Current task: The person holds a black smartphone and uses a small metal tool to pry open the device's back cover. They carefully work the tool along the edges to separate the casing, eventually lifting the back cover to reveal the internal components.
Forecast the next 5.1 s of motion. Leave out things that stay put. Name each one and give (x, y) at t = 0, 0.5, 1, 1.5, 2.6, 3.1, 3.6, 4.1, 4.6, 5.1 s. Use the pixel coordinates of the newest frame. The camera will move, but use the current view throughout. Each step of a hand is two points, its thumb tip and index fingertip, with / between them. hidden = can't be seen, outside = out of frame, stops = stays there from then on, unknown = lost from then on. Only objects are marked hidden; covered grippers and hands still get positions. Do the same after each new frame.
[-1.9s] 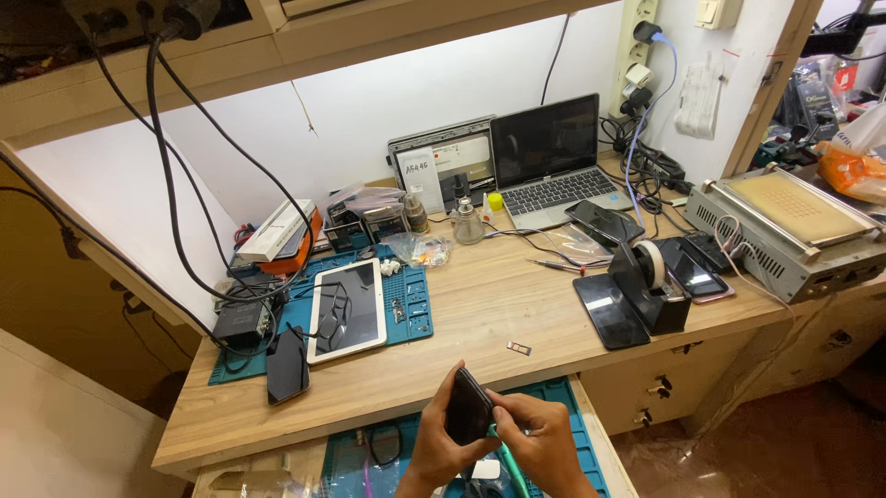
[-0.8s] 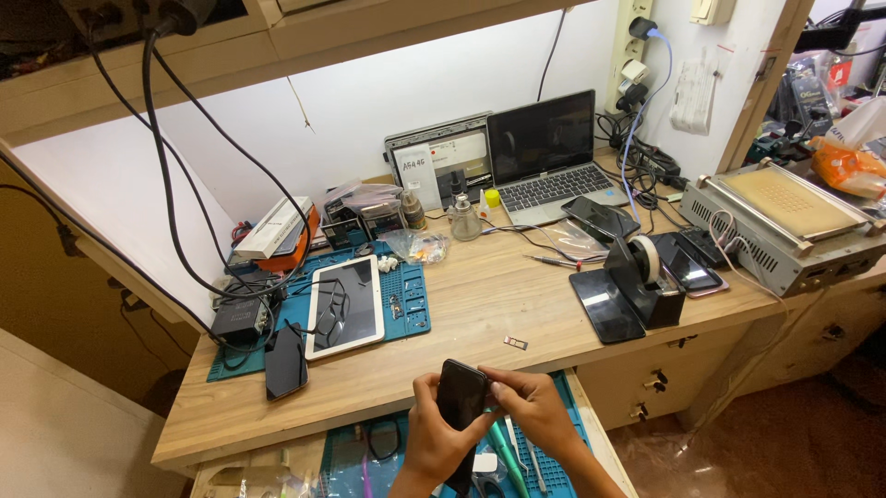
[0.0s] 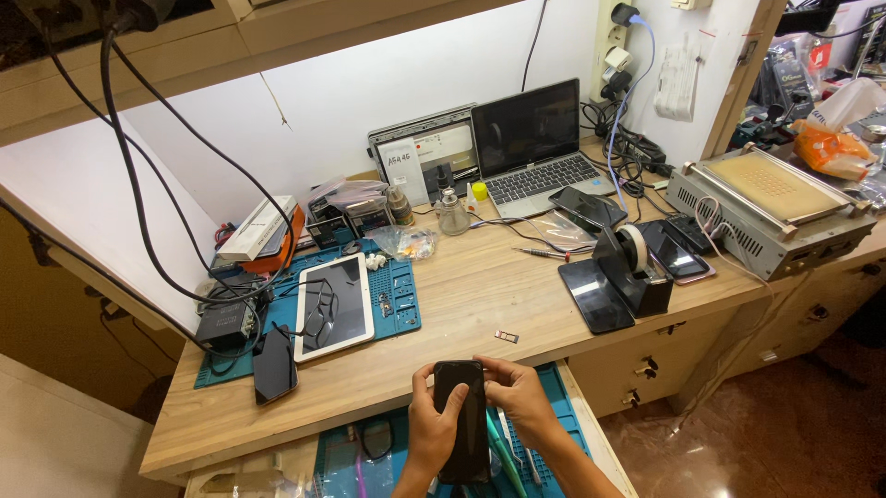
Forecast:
black smartphone: (462, 419) (454, 418) (450, 415) (442, 407) (421, 394) (420, 392) (428, 383) (430, 385) (438, 385) (445, 390)
left hand: (463, 386)/(441, 369) (453, 383)/(430, 369) (446, 379)/(423, 367) (432, 373)/(413, 364) (403, 365)/(388, 360) (393, 368)/(385, 372) (423, 366)/(403, 351) (457, 387)/(402, 351) (465, 391)/(405, 351) (468, 395)/(415, 353)
right hand: (478, 385)/(471, 359) (473, 395)/(459, 362) (464, 400)/(455, 371) (463, 416)/(454, 373) (463, 428)/(439, 398) (468, 421)/(448, 389) (466, 427)/(452, 386) (468, 413)/(455, 405) (472, 409)/(460, 396) (476, 411)/(463, 401)

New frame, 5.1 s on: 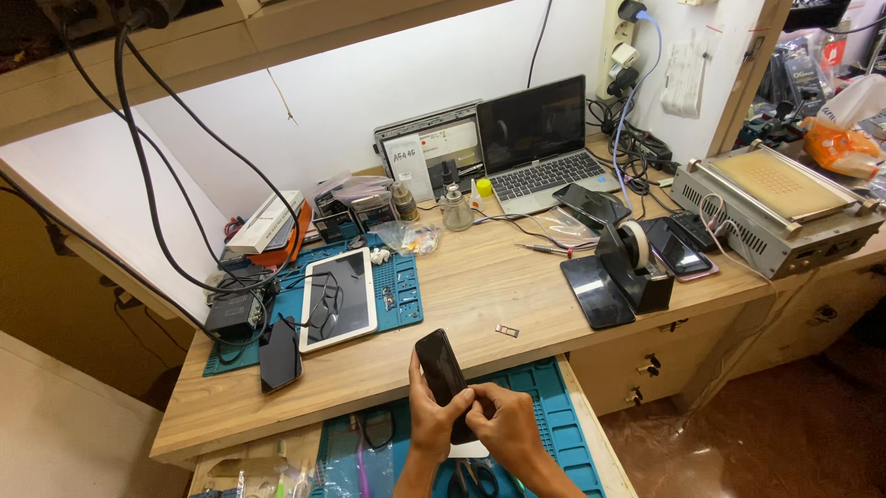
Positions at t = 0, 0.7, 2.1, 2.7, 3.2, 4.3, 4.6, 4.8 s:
black smartphone: (446, 383) (466, 398) (468, 409) (472, 413) (461, 407) (463, 410) (464, 412) (457, 407)
left hand: (469, 388)/(418, 346) (495, 415)/(436, 346) (474, 440)/(451, 369) (466, 440)/(463, 377) (471, 445)/(444, 365) (468, 442)/(449, 373) (467, 442)/(450, 374) (474, 444)/(444, 359)
right hand: (476, 404)/(464, 394) (483, 353)/(472, 341) (486, 381)/(466, 377) (485, 384)/(466, 374) (481, 376)/(466, 371) (480, 383)/(462, 376) (480, 384)/(465, 376) (478, 371)/(463, 362)

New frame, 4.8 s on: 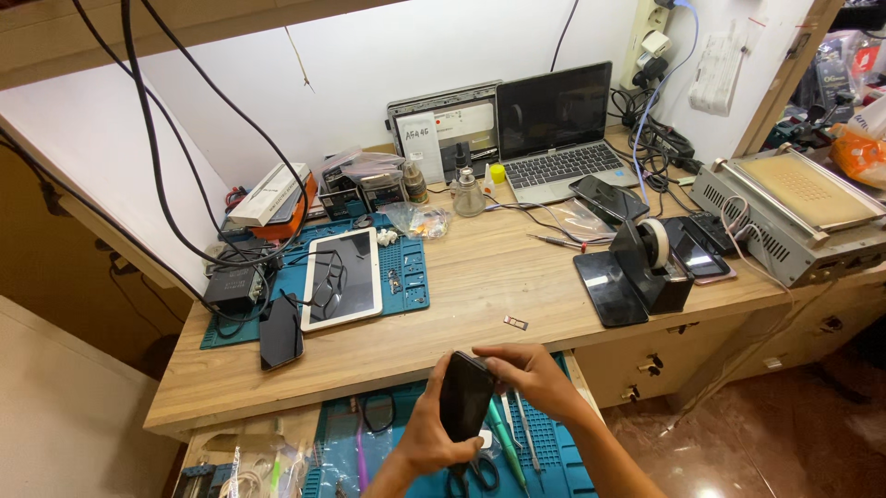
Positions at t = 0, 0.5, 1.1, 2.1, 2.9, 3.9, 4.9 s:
black smartphone: (465, 398) (429, 395) (433, 379) (448, 395) (444, 398) (411, 381) (404, 370)
small metal pry tool: (485, 362) (461, 369) (464, 352) hidden hidden hidden hidden
left hand: (481, 437)/(454, 348) (404, 383)/(443, 385) (417, 361)/(458, 335) (430, 362)/(463, 359) (429, 368)/(456, 359) (375, 367)/(416, 343) (411, 365)/(378, 348)
right hand: (488, 362)/(472, 352) (473, 372)/(459, 362) (466, 347)/(453, 323) (462, 360)/(462, 343) (457, 362)/(458, 345) (412, 426)/(423, 381) (444, 390)/(433, 383)

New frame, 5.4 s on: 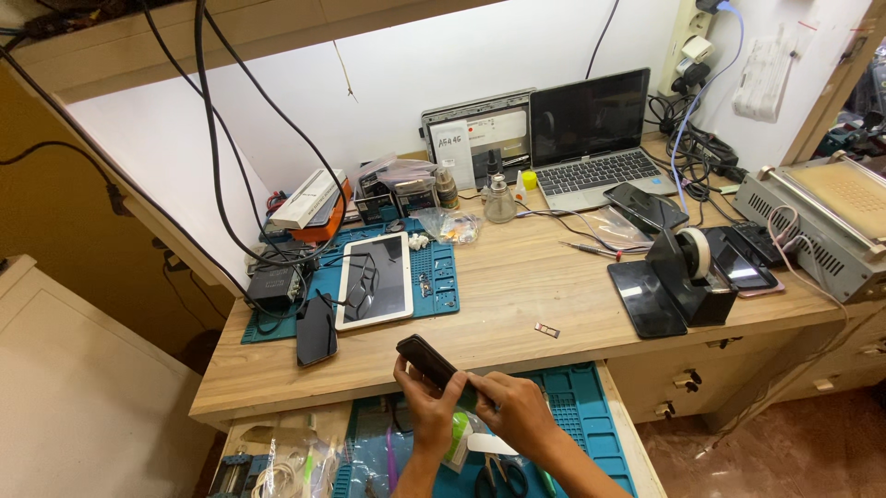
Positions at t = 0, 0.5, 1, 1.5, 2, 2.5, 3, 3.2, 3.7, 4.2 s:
black smartphone: (438, 372) (443, 370) (445, 371) (464, 385) (469, 386) (472, 386) (481, 389) (483, 388) (473, 402) (466, 397)
left hand: (460, 374)/(416, 350) (469, 383)/(426, 345) (466, 384)/(430, 346) (482, 390)/(444, 350) (504, 397)/(450, 348) (504, 398)/(459, 347) (510, 414)/(470, 349) (510, 413)/(470, 349) (467, 403)/(489, 369) (446, 385)/(486, 368)
right hand: (478, 394)/(465, 371) (483, 396)/(471, 385) (481, 398)/(472, 390) (483, 381)/(469, 372) (488, 381)/(472, 368) (492, 385)/(476, 369) (503, 372)/(495, 344) (503, 371)/(496, 345) (506, 362)/(495, 345) (513, 360)/(499, 352)

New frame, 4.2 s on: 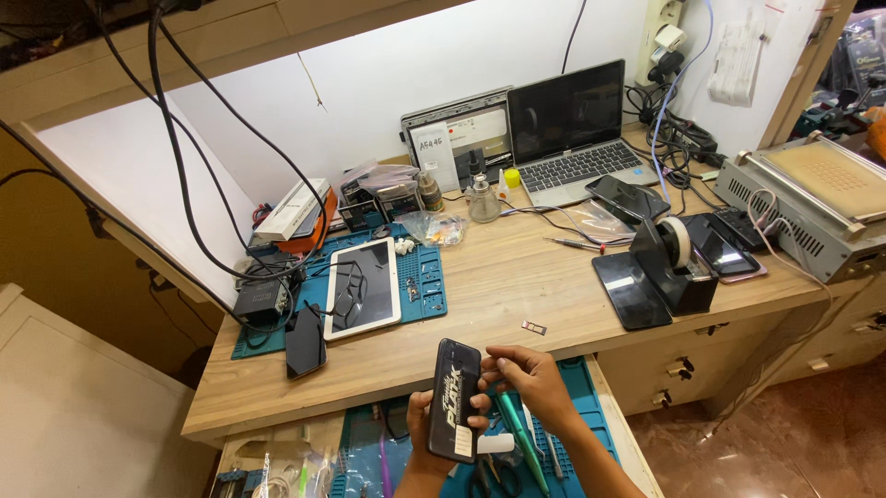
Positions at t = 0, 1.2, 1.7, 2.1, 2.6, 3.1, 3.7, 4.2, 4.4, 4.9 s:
black smartphone: (454, 400) (451, 375) (461, 362) (460, 361) (451, 353) (448, 352) (459, 378) (485, 424) (479, 424) (448, 360)
left hand: (433, 390)/(473, 370) (470, 377)/(428, 342) (483, 366)/(433, 329) (483, 366)/(434, 329) (470, 350)/(426, 325) (465, 348)/(421, 326) (475, 407)/(444, 333) (469, 468)/(484, 393) (456, 461)/(486, 391) (436, 362)/(394, 340)
right hand: (499, 361)/(486, 353) (478, 386)/(461, 387) (492, 382)/(474, 371) (488, 384)/(472, 377) (486, 392)/(468, 359) (485, 391)/(474, 356) (499, 361)/(488, 342) (491, 378)/(481, 397) (488, 391)/(477, 404) (481, 377)/(473, 362)

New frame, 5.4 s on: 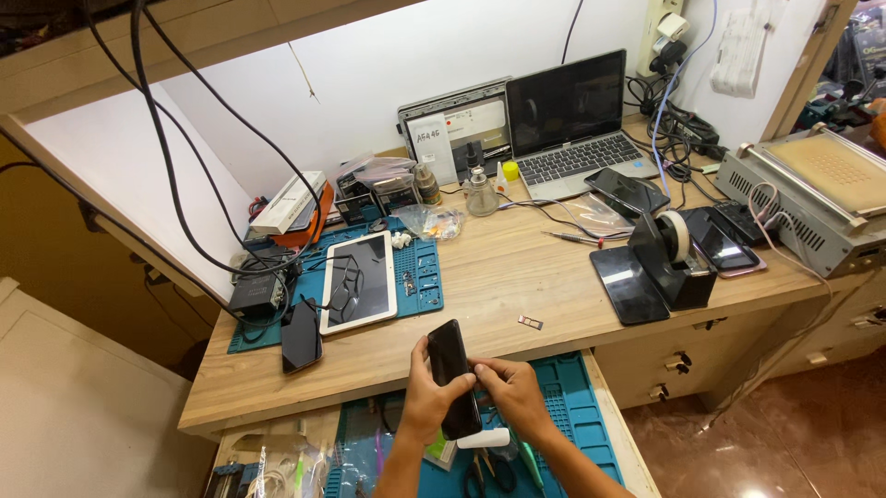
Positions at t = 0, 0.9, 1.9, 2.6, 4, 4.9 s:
black smartphone: (453, 376) (460, 379) (473, 393) (465, 391) (446, 356) (435, 360)
left hand: (472, 375)/(429, 336) (486, 387)/(428, 338) (500, 417)/(448, 350) (484, 430)/(446, 351) (436, 377)/(388, 361) (447, 347)/(401, 333)
right hand: (478, 367)/(464, 360) (482, 378)/(466, 377) (493, 354)/(481, 344) (490, 361)/(478, 362) (498, 355)/(491, 341) (471, 392)/(465, 381)

